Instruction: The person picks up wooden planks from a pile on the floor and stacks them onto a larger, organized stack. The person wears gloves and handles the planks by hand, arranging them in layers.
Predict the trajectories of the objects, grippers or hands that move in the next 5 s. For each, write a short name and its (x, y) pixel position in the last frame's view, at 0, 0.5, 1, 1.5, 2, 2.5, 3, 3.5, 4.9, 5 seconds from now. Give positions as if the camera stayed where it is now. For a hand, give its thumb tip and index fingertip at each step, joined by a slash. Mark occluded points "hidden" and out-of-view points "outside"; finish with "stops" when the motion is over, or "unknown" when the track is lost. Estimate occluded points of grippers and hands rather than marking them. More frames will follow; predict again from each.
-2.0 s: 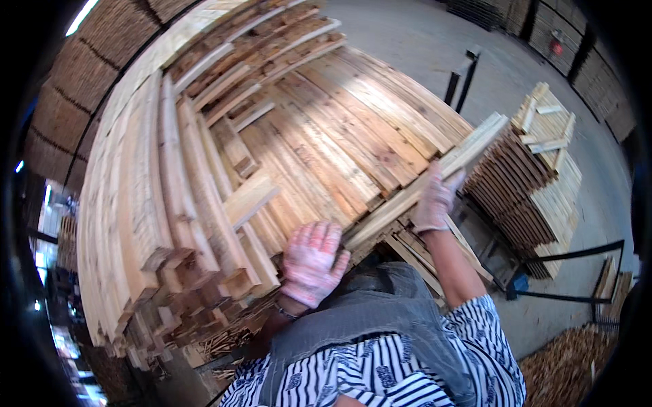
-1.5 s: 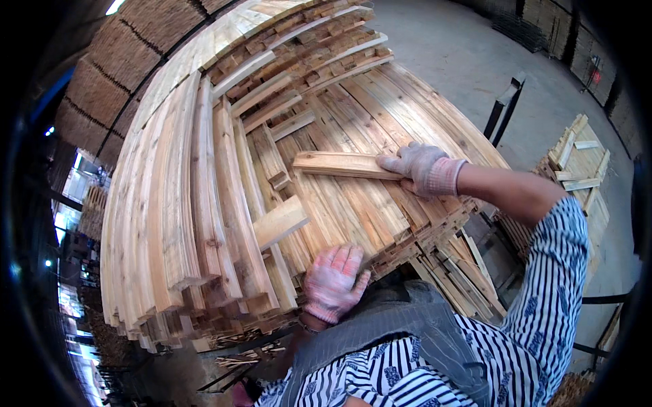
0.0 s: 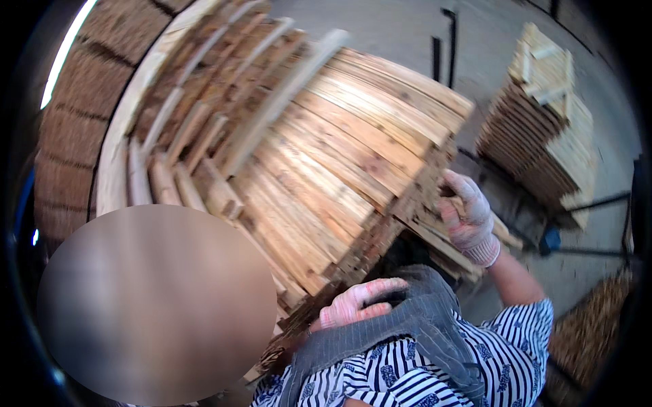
tan wooden plank: hidden (482, 221) (482, 221) (473, 224) (473, 224) (478, 233) (466, 295) (511, 256) outside (347, 31)
thick orange-grained plank: hidden hidden hidden hidden hidden (455, 220) (452, 267) (485, 231) (163, 178) (180, 276)
left hand: (392, 309)/(404, 284) (400, 285)/(402, 279) (422, 301)/(423, 302) (423, 292)/(420, 295) (424, 295)/(424, 293) (432, 286)/(432, 285) (457, 270)/(458, 277) (493, 258)/(484, 242) (285, 223)/(212, 178) (310, 297)/(222, 229)
right hand: (442, 205)/(446, 174) (444, 311)/(447, 311) (477, 239)/(483, 223) (477, 235)/(483, 216) (476, 235)/(482, 220) (476, 242)/(481, 228) (462, 292)/(455, 297) (509, 252)/(509, 245) (361, 62)/(311, 21) (406, 78)/(375, 49)

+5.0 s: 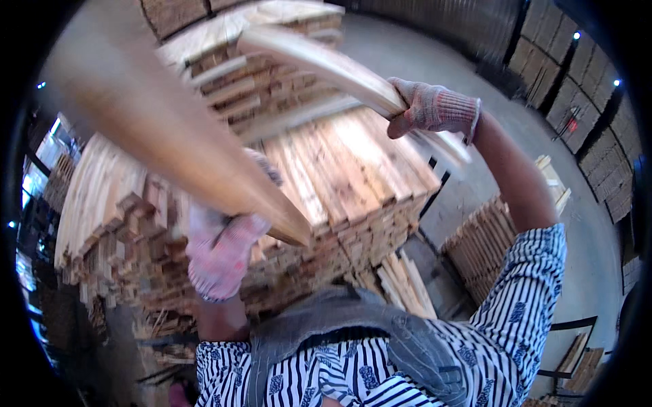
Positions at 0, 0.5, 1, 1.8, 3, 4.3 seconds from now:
tan wooden plank: (367, 86) (340, 178) (318, 197) (291, 187) (291, 187) hidden
thick orange-grained plank: (194, 153) (150, 307) (154, 309) (286, 142) (239, 180) hidden
left hand: (262, 211)/(234, 148) (186, 322)/(146, 268) (201, 324)/(139, 249) (285, 167)/(260, 144) (261, 280)/(250, 254) (341, 329)/(345, 332)
right hand: (390, 135)/(382, 109) (365, 185)/(329, 158) (335, 200)/(306, 193) (301, 136)/(297, 141) (226, 164)/(241, 156) (384, 332)/(383, 337)

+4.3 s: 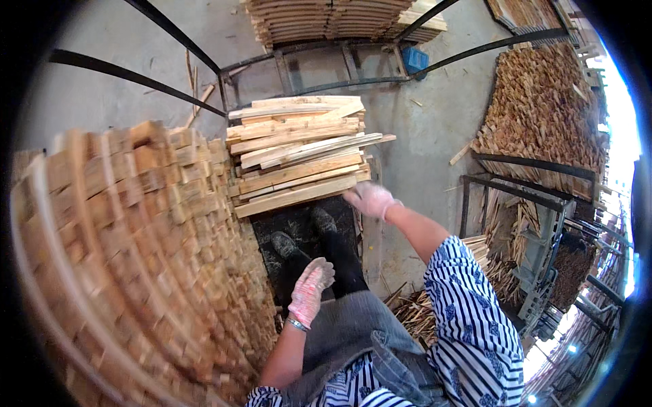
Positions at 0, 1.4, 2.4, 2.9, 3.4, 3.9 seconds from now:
bunch of wooden planks: (306, 153) (303, 168) (304, 190) (303, 198) (323, 239) (319, 236)
left hand: (316, 270)/(322, 260) (322, 222)/(311, 217) (316, 209)/(314, 211) (317, 225)/(318, 223) (337, 254)/(336, 250) (311, 228)/(317, 228)
right hand: (347, 195)/(353, 194) (332, 172)/(343, 167) (326, 198)/(331, 191) (320, 207)/(325, 203) (340, 243)/(344, 234) (316, 228)/(324, 218)

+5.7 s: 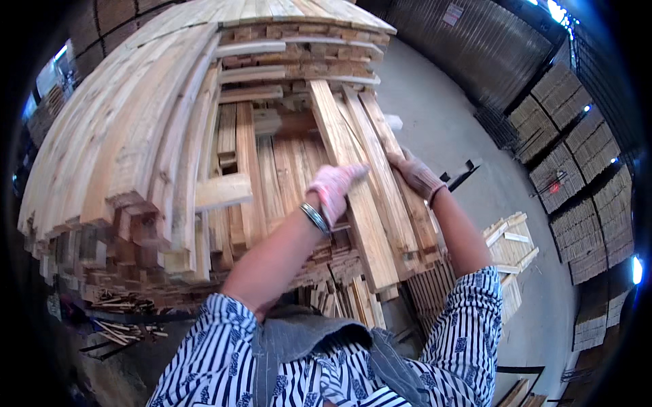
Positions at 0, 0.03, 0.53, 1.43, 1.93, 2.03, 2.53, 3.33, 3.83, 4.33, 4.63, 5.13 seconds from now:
bunch of wooden planks: (375, 183) (371, 182) (336, 192) (309, 181) (356, 187) (365, 184) (353, 178) (304, 178) (297, 179) (299, 202) (346, 171) (281, 189)
left hand: (367, 166)/(357, 167) (360, 165)/(353, 165) (291, 141)/(297, 145) (180, 272)/(188, 304) (264, 296)/(263, 287) (276, 297)/(276, 269) (284, 246)/(256, 206) (266, 242)/(245, 207) (262, 245)/(247, 212) (263, 241)/(248, 209) stops
right hand: (387, 153)/(391, 145) (386, 152)/(392, 144) (306, 151)/(323, 128) (277, 162)/(295, 146) (352, 165)/(355, 131) (358, 163)/(360, 133) (330, 156)/(346, 125) (296, 134)/(284, 141) (289, 144)/(280, 147) (280, 165)/(308, 131) (329, 149)/(337, 118) (272, 160)/(279, 148)

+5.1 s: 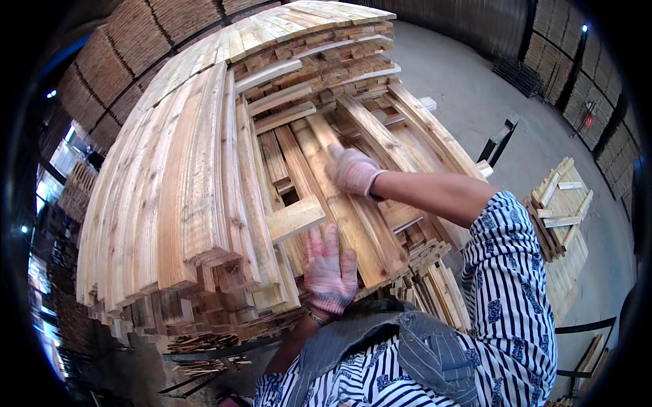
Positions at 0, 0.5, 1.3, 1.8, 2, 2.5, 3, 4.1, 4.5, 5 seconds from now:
bunch of wooden planks: (351, 198) (361, 197) (446, 158) (399, 164) (420, 156) (367, 178) stops
left hand: (349, 253)/(330, 227) (348, 252)/(330, 228) (355, 251)/(337, 227) (355, 253)/(336, 228) (355, 252)/(339, 227) (382, 295)/(379, 265) (369, 275)/(364, 247) (367, 315)/(372, 310) (366, 314)/(361, 321) (365, 305)/(364, 314)
right hand: (334, 174)/(337, 160) (351, 158)/(357, 126) (439, 158)/(443, 120) (384, 156)/(391, 138) (404, 138)/(412, 129) (412, 181)/(422, 152) (405, 224)/(418, 200) (381, 368)/(372, 372) (394, 373)/(396, 375) (417, 356)/(415, 358)

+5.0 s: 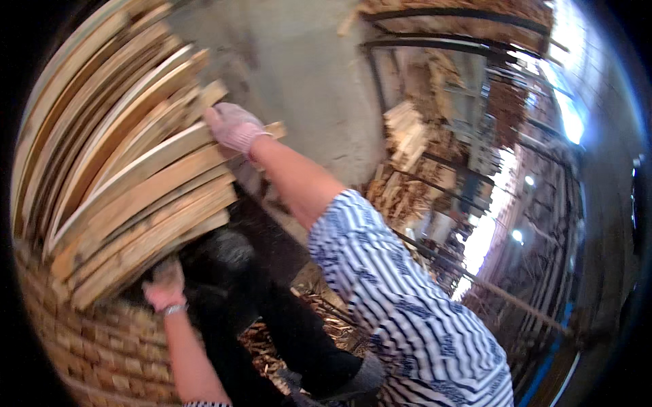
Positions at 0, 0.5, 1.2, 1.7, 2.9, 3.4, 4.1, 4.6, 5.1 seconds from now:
bunch of wooden planks: (153, 214) (152, 233) (153, 252) (165, 336) outside hidden hidden hidden hidden
left hand: (144, 277)/(158, 257) (148, 262)/(157, 240) (149, 273)/(164, 247) (179, 351)/(186, 318) (284, 400)/(285, 359) unknown
right hand: (216, 115)/(223, 112) (194, 182)/(202, 176) (163, 218)/(175, 221) (184, 334)/(169, 284) (305, 391)/(283, 329) unknown

